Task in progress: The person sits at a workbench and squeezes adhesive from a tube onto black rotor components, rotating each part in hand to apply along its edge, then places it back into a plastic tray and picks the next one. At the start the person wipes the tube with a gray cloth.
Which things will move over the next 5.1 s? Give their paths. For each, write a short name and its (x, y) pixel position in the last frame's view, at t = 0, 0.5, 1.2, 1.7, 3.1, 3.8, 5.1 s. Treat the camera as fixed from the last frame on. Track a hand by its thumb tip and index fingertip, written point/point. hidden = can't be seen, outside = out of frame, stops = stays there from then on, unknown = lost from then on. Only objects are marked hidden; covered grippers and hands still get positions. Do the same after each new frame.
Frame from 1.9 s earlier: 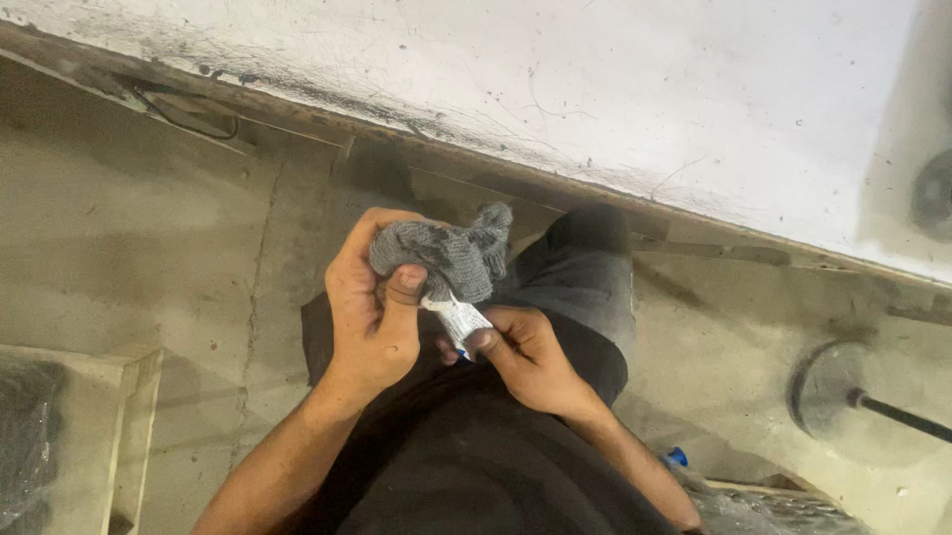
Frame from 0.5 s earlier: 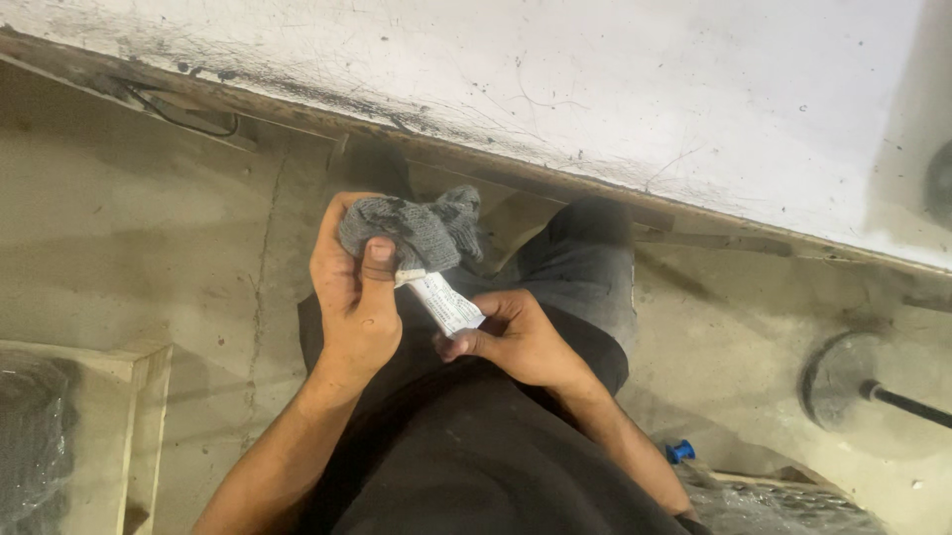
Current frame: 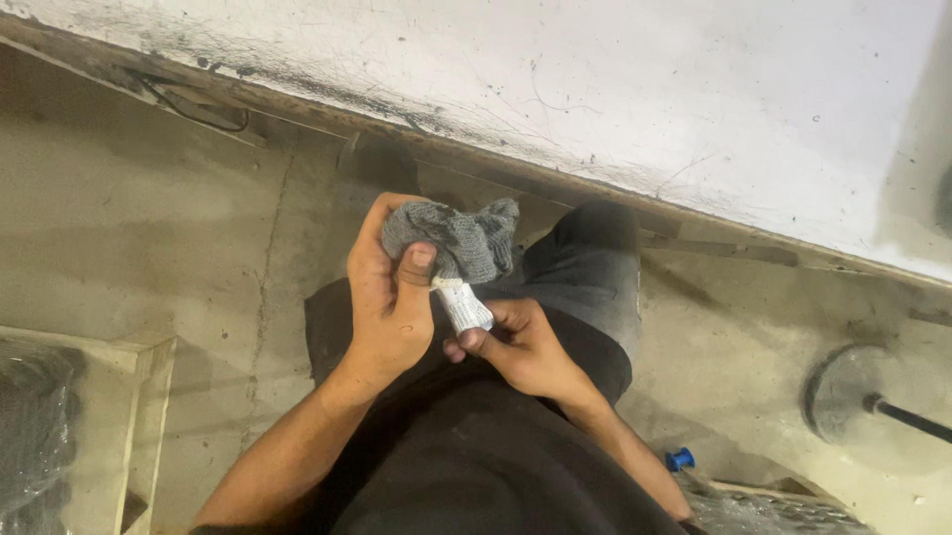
white adhesive tube: (463, 305) (470, 320) (455, 313) (454, 335) (449, 306) (463, 346) outside
gray knitted cloth: (452, 239) (449, 243) (434, 221) (457, 210) (442, 198) (474, 227) hidden
left hand: (427, 242)/(436, 222) (418, 246)/(435, 224) (383, 208)/(412, 199) (382, 195)/(399, 174) (408, 186)/(424, 167) (425, 200)/(451, 180) unknown
right hand: (463, 333)/(454, 339) (489, 335)/(466, 351) (469, 356)/(456, 347) (470, 419)/(471, 418) (470, 370)/(481, 357) (462, 441)/(444, 404) unknown

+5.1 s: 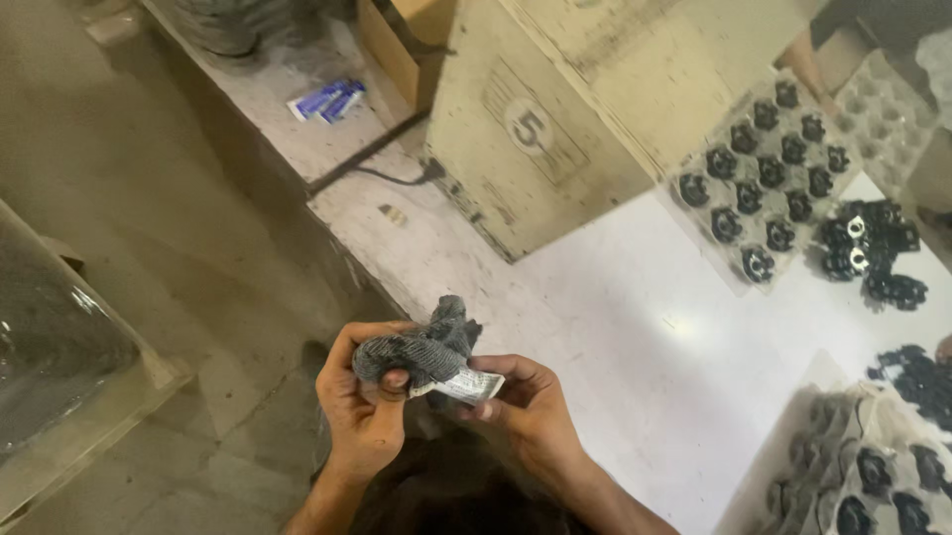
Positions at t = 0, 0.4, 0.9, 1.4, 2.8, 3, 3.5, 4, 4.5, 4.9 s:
white adhesive tube: (469, 386) (343, 270) (279, 167) (372, 163) outside outside outside outside outside outside
gray knitted cloth: (421, 348) (230, 217) (213, 152) (319, 142) (344, 68) (344, 68) hidden hidden hidden hidden
left hand: (403, 366)/(400, 338) (227, 244)/(204, 207) (210, 160)/(202, 143) (314, 149)/(320, 144) outside outside outside outside outside outside
right hand: (483, 407)/(473, 368) (341, 277)/(351, 253) (292, 188)/(303, 152) (386, 180)/(394, 157) outside outside outside outside outside outside

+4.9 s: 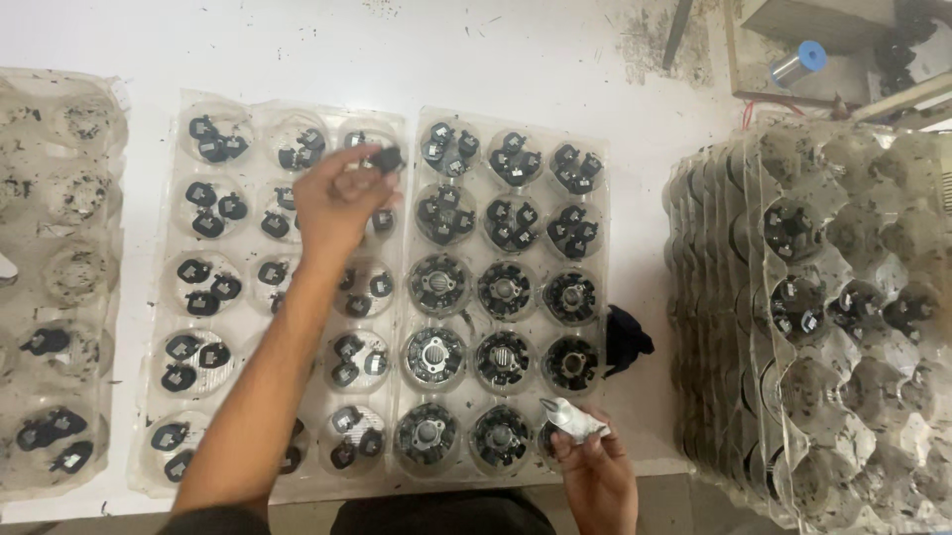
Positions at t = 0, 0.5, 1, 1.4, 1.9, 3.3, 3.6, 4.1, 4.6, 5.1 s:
white adhesive tube: (576, 421) (589, 461) (595, 515) (586, 523) (586, 520) (602, 534) (600, 521) (595, 505) (632, 477) (614, 459)
small black coil component: (387, 159) (436, 404) (450, 457) (458, 456) (464, 444) (491, 464) (489, 461) (484, 453) (379, 214) (382, 142)
left hand: (392, 178)/(382, 147) (448, 423)/(411, 384) (462, 464)/(450, 414) (469, 470)/(462, 415) (474, 468)/(466, 404) (487, 490)/(500, 429) (482, 487)/(494, 430) (469, 472)/(502, 424) (394, 225)/(374, 198) (399, 149)/(383, 125)
right hand: (597, 435)/(588, 412) (603, 481)/(634, 459) outside/(657, 530) outside outside outside outside (616, 521)/(649, 531) (654, 498)/(682, 494) (635, 479)/(653, 482)

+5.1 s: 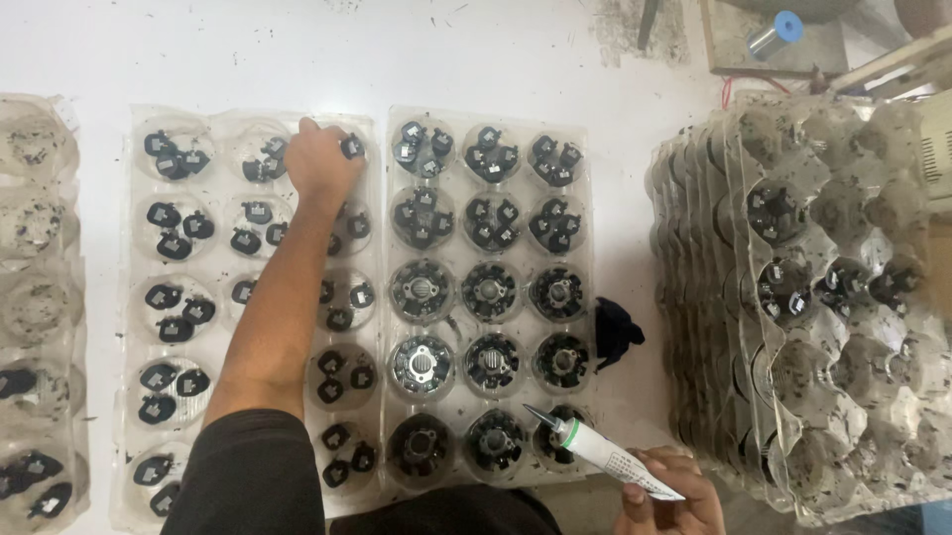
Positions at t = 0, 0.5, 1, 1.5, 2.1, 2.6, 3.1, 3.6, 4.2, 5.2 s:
white adhesive tube: (610, 456) (600, 430) (596, 428) (737, 528) outside outside outside outside outside outside
left hand: (370, 151)/(351, 127) (351, 158)/(333, 138) (488, 389)/(491, 371) (613, 511)/(620, 491) outside (861, 522)/(858, 510) (929, 484)/(922, 474) outside outside outside
right hand: (631, 476)/(649, 476) (633, 445)/(642, 433) (627, 444)/(600, 409) outside/(745, 530) outside outside outside outside outside outside

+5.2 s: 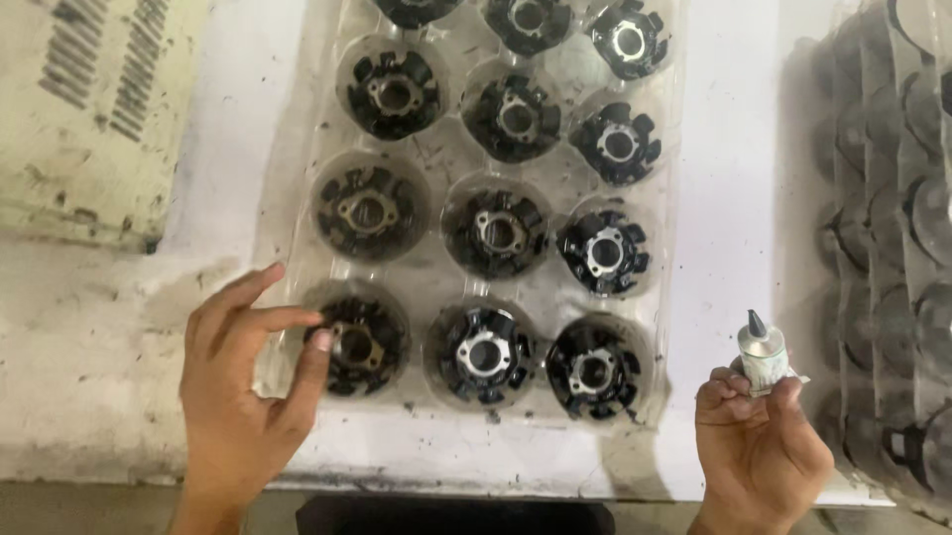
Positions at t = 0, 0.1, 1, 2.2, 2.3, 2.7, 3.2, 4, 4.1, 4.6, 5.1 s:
white adhesive tube: (765, 360) (757, 394) outside outside outside outside outside outside outside outside outside
black rotor with metal hub: (354, 343) (354, 343) outside outside outside outside outside outside outside (300, 430) (330, 426)
black rotor with metal hub: (366, 213) (366, 213) (366, 213) (366, 213) (366, 213) (366, 213) (366, 213) (366, 213) (366, 213) (366, 213) (381, 162)
left hand: (320, 340)/(305, 320) (350, 375)/(338, 356) outside/(377, 427) outside outside outside outside/(435, 485) (387, 534)/(448, 468) (385, 532)/(449, 469) (225, 373)/(285, 310) (399, 184)/(359, 169)
right hand: (796, 384)/(768, 367) (789, 420)/(767, 394) outside outside outside outside outside outside outside outside outside

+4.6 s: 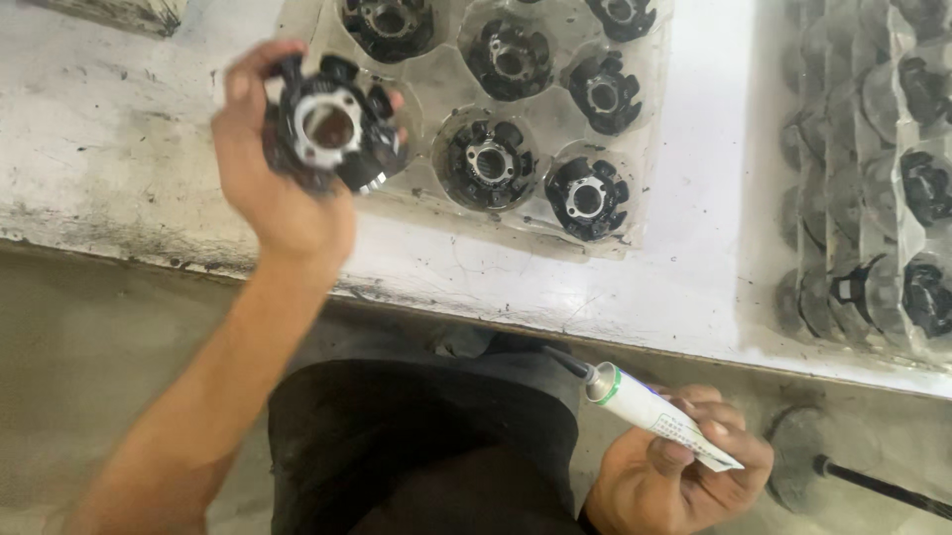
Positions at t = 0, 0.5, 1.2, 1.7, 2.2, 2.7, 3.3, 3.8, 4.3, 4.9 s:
white adhesive tube: (649, 410) (640, 394) (593, 388) (590, 438) (578, 439) (587, 443) (600, 429) (589, 425) (635, 421) (616, 412)
black rotor with metal hub: (330, 126) (365, 126) stops
black rotor with metal hub: (387, 21) (398, 10) (407, 271) (453, 345) (466, 341) (458, 328) (463, 333) (464, 328) (397, 187) (400, 86)
left hand: (252, 98)/(311, 66) (414, 32)/(376, 14) (365, 301)/(414, 190) (445, 374)/(479, 308) (458, 363)/(489, 304) (436, 336)/(476, 285) (382, 302)/(459, 265) (393, 294)/(467, 270) (317, 154)/(386, 130) (435, 33)/(455, 22)
right hand: (674, 437)/(701, 436) (679, 421)/(695, 406) (623, 413)/(645, 383) (616, 453)/(652, 466) (594, 453)/(635, 474) (598, 449)/(647, 465) (627, 442)/(660, 467) (618, 440)/(657, 458) (659, 446)/(686, 444) (641, 437)/(658, 428)

